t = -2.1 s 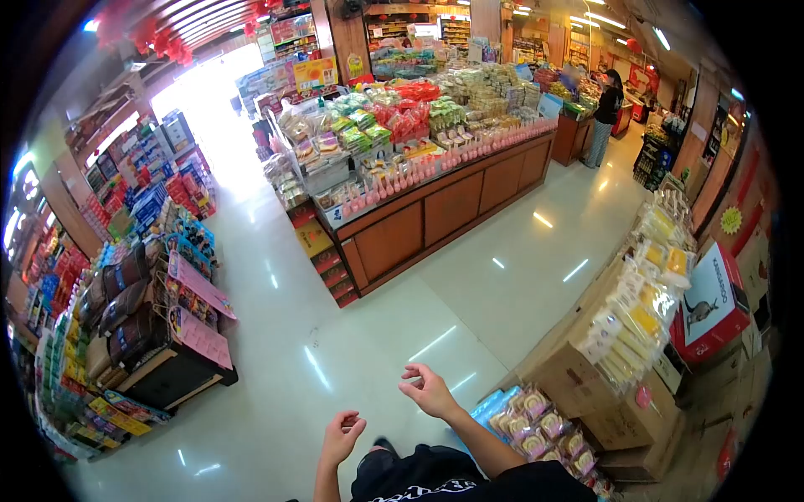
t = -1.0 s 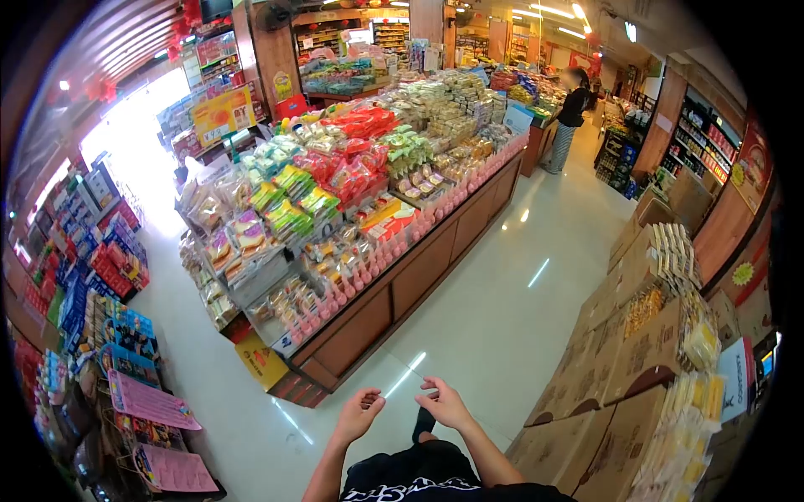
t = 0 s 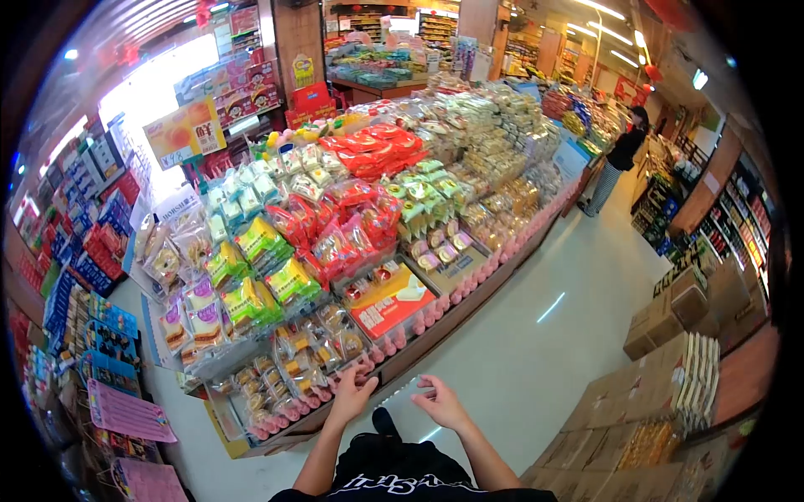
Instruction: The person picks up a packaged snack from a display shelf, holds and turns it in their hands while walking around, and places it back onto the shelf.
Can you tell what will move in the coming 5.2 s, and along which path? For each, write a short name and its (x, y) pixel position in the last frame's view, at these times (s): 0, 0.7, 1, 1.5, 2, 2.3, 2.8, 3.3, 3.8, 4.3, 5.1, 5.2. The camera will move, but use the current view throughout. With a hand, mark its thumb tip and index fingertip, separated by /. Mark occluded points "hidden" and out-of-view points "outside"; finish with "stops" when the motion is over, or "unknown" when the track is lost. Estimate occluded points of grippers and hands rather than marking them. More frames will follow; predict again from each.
red packaged bread bun: (334, 252) (333, 253) (332, 256) (338, 248) (296, 388) outside outside hidden hidden hidden hidden hidden
left hand: (375, 380)/(364, 367) (350, 273)/(325, 272) (351, 268)/(333, 264) (362, 263)/(338, 260) (333, 405)/(277, 418) outside outside unknown
right hand: (412, 398)/(420, 377) (351, 265)/(357, 244) (344, 258)/(347, 242) (359, 246)/(353, 244) (331, 378)/(331, 382) (320, 501)/outside outside unknown

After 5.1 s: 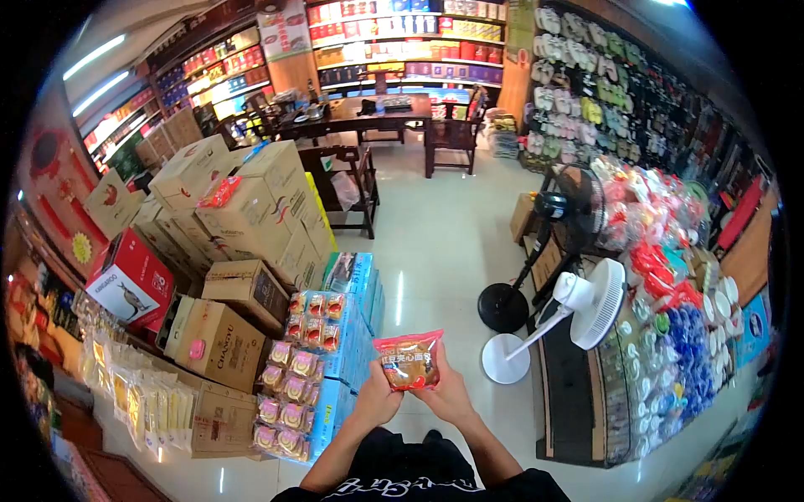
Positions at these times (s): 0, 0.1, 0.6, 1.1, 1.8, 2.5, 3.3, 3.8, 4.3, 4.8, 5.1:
red packaged bread bun: (410, 361) (406, 347) (374, 244) (309, 196) (242, 153) stops
blue utility knife: (255, 151) (255, 151) (255, 151) (255, 151) (255, 151) (251, 138) (261, 131) stops
left hand: (399, 387)/(385, 362) (398, 373)/(382, 352) (373, 268)/(358, 254) (311, 215)/(292, 205) (256, 158)/(243, 144) (254, 159)/(243, 150) stops
right hand: (410, 386)/(440, 338) (408, 371)/(435, 322) (378, 258)/(393, 221) (321, 203)/(319, 176) (257, 160)/(247, 153) (262, 135)/(262, 140) (267, 125)/(266, 135) (267, 125)/(268, 134) (268, 129)/(269, 133) stops

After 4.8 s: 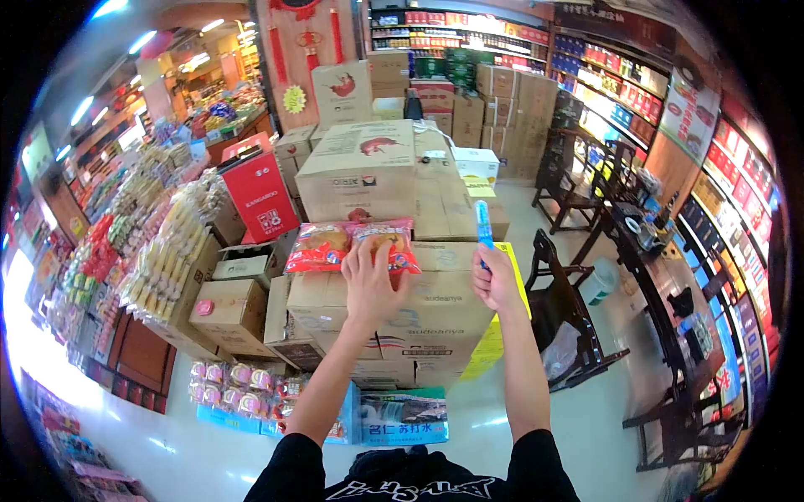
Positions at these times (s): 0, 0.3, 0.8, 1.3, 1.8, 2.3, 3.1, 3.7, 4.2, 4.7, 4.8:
blue utility knife: (484, 231) (481, 232) (485, 234) (486, 238) (491, 237) (490, 236) (488, 237) (486, 233) (460, 202) (447, 205) (442, 206)
left hand: (405, 273)/(388, 243) (404, 274)/(387, 243) (404, 274)/(384, 243) (403, 274)/(384, 243) (404, 273)/(385, 244) (404, 274)/(386, 244) (403, 274)/(386, 245) (404, 274)/(388, 243) (404, 270)/(388, 242) (357, 374)/(342, 353) (313, 416)/(296, 398)
right hand: (481, 248)/(482, 262) (477, 252)/(483, 262) (487, 246)/(481, 264) (494, 244)/(482, 266) (504, 241)/(484, 265) (498, 249)/(484, 263) (487, 250)/(484, 274) (477, 252)/(481, 272) (468, 211)/(468, 225) (452, 202)/(458, 198) (447, 201)/(456, 192)

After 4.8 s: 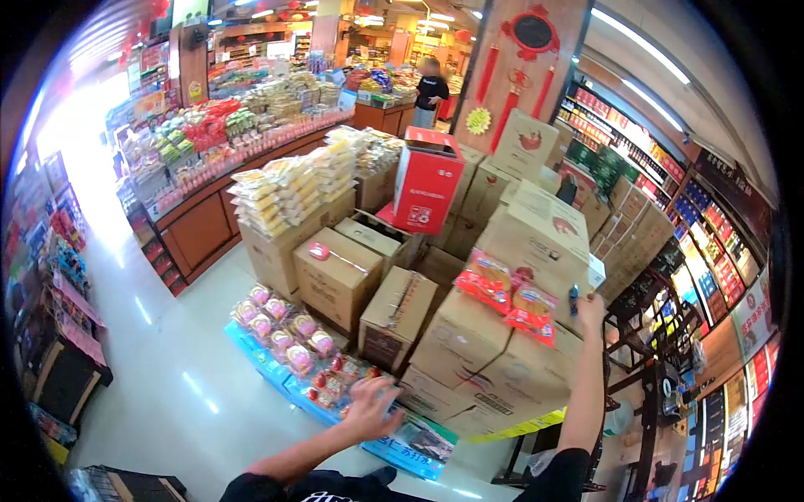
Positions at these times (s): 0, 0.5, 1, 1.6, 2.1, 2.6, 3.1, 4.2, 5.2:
left hand: (399, 412)/(400, 391) (219, 406)/(210, 396) (159, 379)/(154, 374) (120, 328)/(116, 327) (116, 295)/(114, 296) (119, 239)/(119, 239) (151, 214)/(151, 214) (200, 162)/(200, 163) (221, 156)/(222, 162)
right hand: (581, 298)/(588, 295) (357, 341)/(359, 340) (195, 295)/(196, 309) (143, 246)/(144, 256) (142, 222)/(142, 233) (146, 203)/(146, 209) (182, 175)/(180, 182) (214, 142)/(215, 144) (223, 142)/(231, 139)

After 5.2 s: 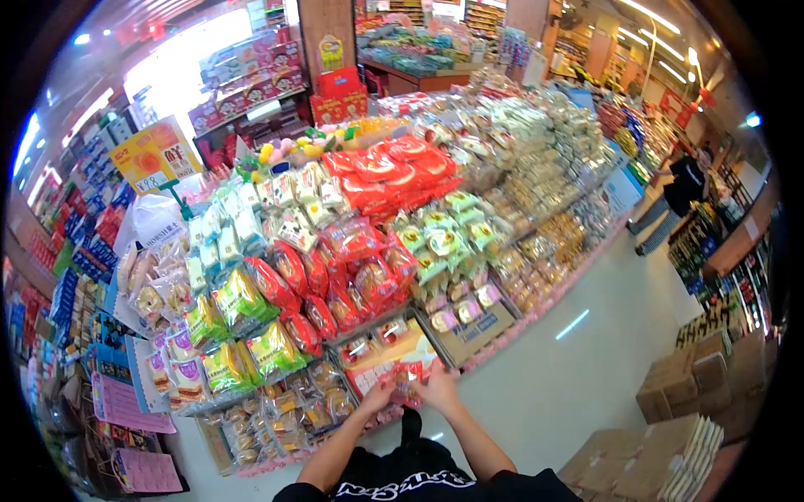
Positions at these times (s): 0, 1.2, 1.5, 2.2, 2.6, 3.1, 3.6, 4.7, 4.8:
red packaged bread bun: (408, 383) (303, 481) outside outside hidden hidden hidden hidden hidden
left hand: (395, 383)/(393, 383) (280, 473)/(285, 464) outside outside unknown
right hand: (409, 382)/(432, 365) (300, 489)/(292, 460) outside outside unknown

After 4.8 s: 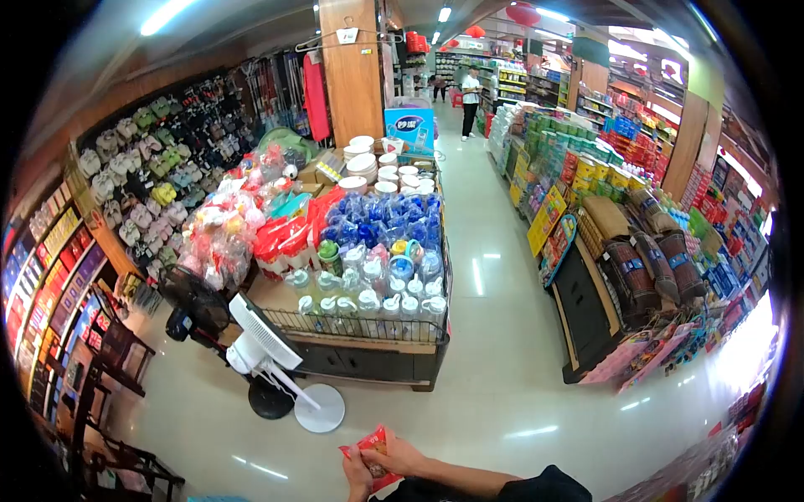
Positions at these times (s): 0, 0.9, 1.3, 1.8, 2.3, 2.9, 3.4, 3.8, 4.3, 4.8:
red packaged bread bun: (372, 459) (254, 473) (214, 483) (180, 478) (149, 494) hidden hidden hidden hidden hidden
left hand: (350, 446)/(363, 447) (243, 459)/(252, 460) (203, 476)/(213, 477) (168, 481)/(175, 485) (136, 491)/(147, 498) unknown
right hand: (364, 454)/(385, 429) (244, 470)/(272, 448) (199, 476)/(208, 461) (171, 473)/(174, 469) (139, 489)/(145, 498) unknown

